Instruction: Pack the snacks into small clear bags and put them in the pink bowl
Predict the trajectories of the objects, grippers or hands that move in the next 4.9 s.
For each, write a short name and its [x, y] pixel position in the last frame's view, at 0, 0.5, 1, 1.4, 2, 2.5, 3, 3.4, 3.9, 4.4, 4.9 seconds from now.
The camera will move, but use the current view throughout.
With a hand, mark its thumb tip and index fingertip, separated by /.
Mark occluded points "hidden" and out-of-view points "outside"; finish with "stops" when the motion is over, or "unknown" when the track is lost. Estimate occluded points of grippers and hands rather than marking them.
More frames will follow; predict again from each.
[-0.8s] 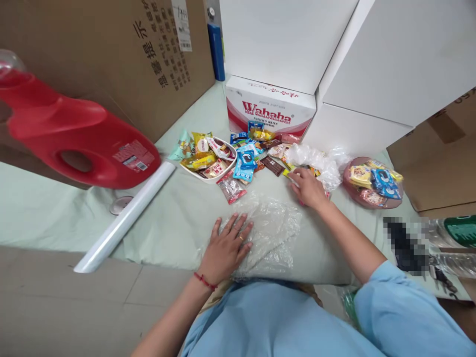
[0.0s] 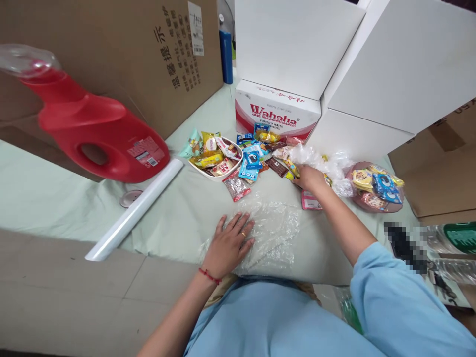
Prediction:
yellow snack bar: hidden [296, 176] [267, 211] [278, 214] [260, 215] [255, 221] [258, 222] [248, 221] [252, 218] [256, 219] [256, 219]
yellow and blue snack bar: hidden hidden [279, 212] [286, 217] [272, 224] [259, 231] [260, 241] [251, 230] [254, 228] stops
yellow and dark snack bar: hidden hidden [309, 179] [309, 179] [309, 179] [309, 179] [309, 179] [309, 179] [309, 179] [308, 177] [267, 222]
left hand: [252, 239]/[255, 223] [255, 239]/[256, 221] [269, 236]/[266, 216] [243, 226]/[244, 210] [243, 229]/[242, 210] [242, 228]/[244, 210] [242, 226]/[244, 211] [242, 226]/[243, 209] [241, 226]/[242, 208] [240, 225]/[238, 207] [239, 225]/[236, 206]
right hand: [293, 181]/[298, 172] [296, 187]/[301, 182] [283, 219]/[284, 219] [290, 225]/[288, 220] [275, 224]/[271, 219] [264, 229]/[264, 230] [265, 242]/[266, 237] [258, 233]/[255, 222] [263, 219]/[261, 207] [307, 182]/[312, 181] [281, 226]/[274, 219]

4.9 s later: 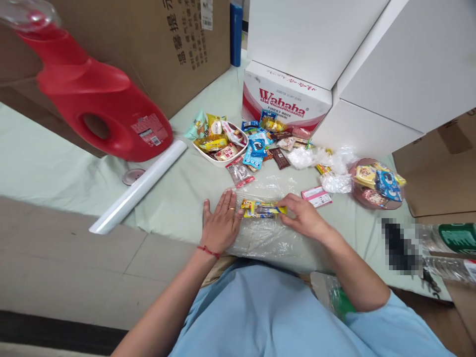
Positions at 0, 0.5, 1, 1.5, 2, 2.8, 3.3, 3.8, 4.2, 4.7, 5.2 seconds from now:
clear plastic sheet: [266, 218] [261, 219] [261, 215] [261, 203] [268, 203] [266, 208] [264, 208] [268, 204] [271, 205] [249, 202] [248, 202]
yellow snack bar: [257, 204] [257, 204] [257, 204] [257, 204] [265, 205] [258, 206] [258, 204] [265, 200] [265, 202] [248, 200] [248, 201]
yellow and dark snack bar: [269, 209] [261, 210] [261, 210] [261, 210] [266, 209] [257, 210] [257, 209] [270, 204] [271, 206] hidden hidden
left hand: [241, 210]/[238, 192] [226, 215]/[230, 199] [217, 235]/[225, 234] [201, 188]/[202, 180] [247, 215]/[257, 205] [234, 192]/[223, 180] [242, 197]/[242, 192] [271, 221]/[268, 203] [269, 225]/[266, 203] [253, 230]/[263, 223] [231, 224]/[236, 220]
right hand: [283, 214]/[276, 207] [280, 253]/[276, 234] [294, 235]/[290, 238] [291, 191]/[290, 193] [260, 181]/[256, 174] [263, 223]/[250, 225] [263, 225]/[248, 225] [280, 220]/[273, 217] [289, 203]/[291, 205] [250, 201]/[253, 200] [251, 208]/[251, 202]

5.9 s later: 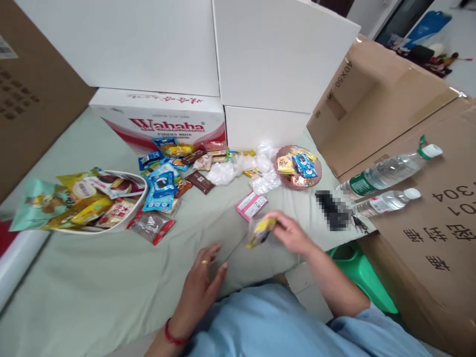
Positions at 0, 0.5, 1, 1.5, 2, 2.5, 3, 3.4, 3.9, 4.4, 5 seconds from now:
clear plastic sheet: [261, 231] [320, 167] [308, 167] hidden hidden hidden hidden hidden hidden hidden hidden
yellow snack bar: [262, 227] [320, 167] hidden hidden hidden hidden hidden hidden hidden hidden hidden
small clear plastic bag: [265, 182] [265, 182] [265, 182] [265, 182] [244, 203] [200, 255] [200, 258] [203, 257] [201, 258] [204, 256] [204, 255]
pink and white packet: [251, 205] [251, 205] [251, 205] [251, 205] [251, 205] [247, 207] [238, 219] stops
wad of crumpled plastic bags: [222, 173] [222, 173] [222, 173] [222, 173] [222, 173] [222, 173] [222, 173] [222, 173] [222, 173] [252, 164] [257, 157]
long yellow snack stick: hidden hidden hidden [251, 175] [251, 175] [251, 175] [249, 179] [248, 184] [195, 169] [192, 180] [192, 180]
long yellow snack stick: hidden hidden hidden hidden hidden hidden hidden hidden hidden [238, 159] [222, 162]
left hand: [224, 263]/[223, 247] [199, 269]/[200, 259] [197, 270]/[201, 260] [197, 272]/[201, 263] [187, 269]/[193, 266] [193, 257]/[198, 268] [192, 264]/[194, 278] [193, 265]/[194, 279] [192, 264]/[193, 278] stops
right hand: [271, 227]/[265, 221] [319, 157]/[319, 157] [313, 163]/[310, 165] [315, 163]/[308, 162] [250, 195]/[246, 196] [255, 193]/[251, 194] [252, 173]/[253, 167] [254, 190]/[256, 185] [209, 168]/[215, 141] [253, 165]/[251, 156] [225, 166]/[226, 166]

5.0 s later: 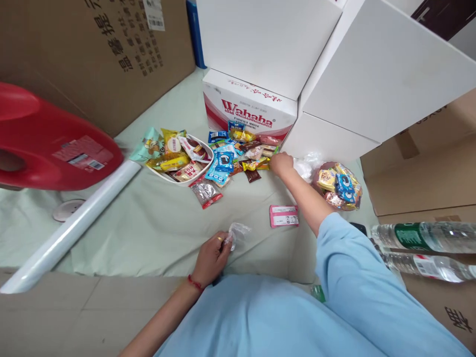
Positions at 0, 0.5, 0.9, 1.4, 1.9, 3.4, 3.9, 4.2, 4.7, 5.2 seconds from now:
small clear plastic bag: [239, 235] [238, 235] [232, 231] [239, 228] [243, 247] [255, 229] [243, 224] [241, 222] [232, 231] [240, 212]
wad of crumpled plastic bags: [305, 166] [298, 170] [294, 167] [292, 171] stops
left hand: [231, 238]/[228, 249] [231, 238]/[227, 250] [228, 236]/[227, 240] [231, 233]/[233, 242] [224, 233]/[231, 230] [243, 223]/[246, 224] [206, 213]/[204, 219] [210, 215]/[210, 223] [190, 241]/[193, 245] [217, 227]/[226, 223]
right hand: [274, 163]/[273, 163] [290, 168]/[294, 155] [295, 169]/[290, 161] [254, 224]/[255, 199] [251, 235]/[252, 234] [264, 226]/[268, 224] [283, 217]/[288, 217] [263, 231]/[273, 209] [266, 210]/[270, 209] [248, 193]/[254, 194]

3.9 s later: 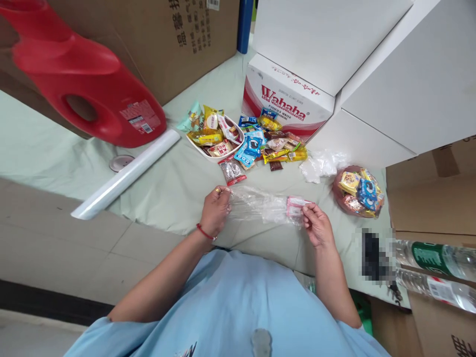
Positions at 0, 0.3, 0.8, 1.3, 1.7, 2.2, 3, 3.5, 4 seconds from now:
small clear plastic bag: [262, 206] [260, 204] [252, 210] [260, 196] [264, 196] [267, 207] [261, 211] [268, 217] [263, 216]
left hand: [233, 188]/[230, 193] [236, 191]/[234, 198] [216, 210]/[216, 214] [239, 204]/[247, 202] [244, 201]/[249, 193] [248, 200]/[253, 191] [241, 202]/[248, 191] [243, 206]/[250, 191] [244, 206]/[250, 192]
right hand: [303, 207]/[305, 209] [282, 216]/[293, 198] [289, 196]/[291, 197] [272, 178]/[276, 181] [282, 207]/[276, 207] [288, 263]/[277, 249] [280, 261]/[273, 242] [301, 197]/[295, 195] [284, 165]/[280, 151]

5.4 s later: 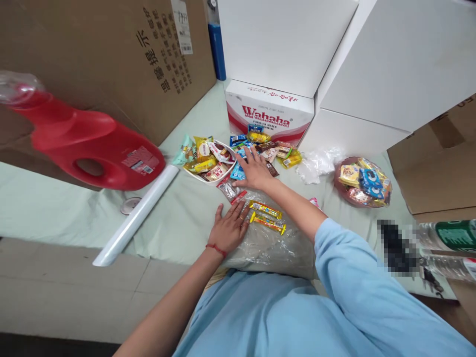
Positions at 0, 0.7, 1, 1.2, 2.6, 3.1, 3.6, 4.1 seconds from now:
clear snack packet with red edges: [230, 190] [230, 190] [226, 188] [228, 186] [239, 171] [239, 171] [239, 171] hidden
blue snack packet: [239, 169] [276, 148] [279, 166] [279, 166] [279, 166] [261, 187] [265, 187] [269, 187]
right hand: [235, 183]/[236, 155] [275, 147]/[277, 136] [230, 184]/[237, 178] [230, 193]/[233, 181] [278, 155]/[288, 143] [266, 182]/[263, 172] [253, 185]/[247, 183] [269, 167]/[264, 162]

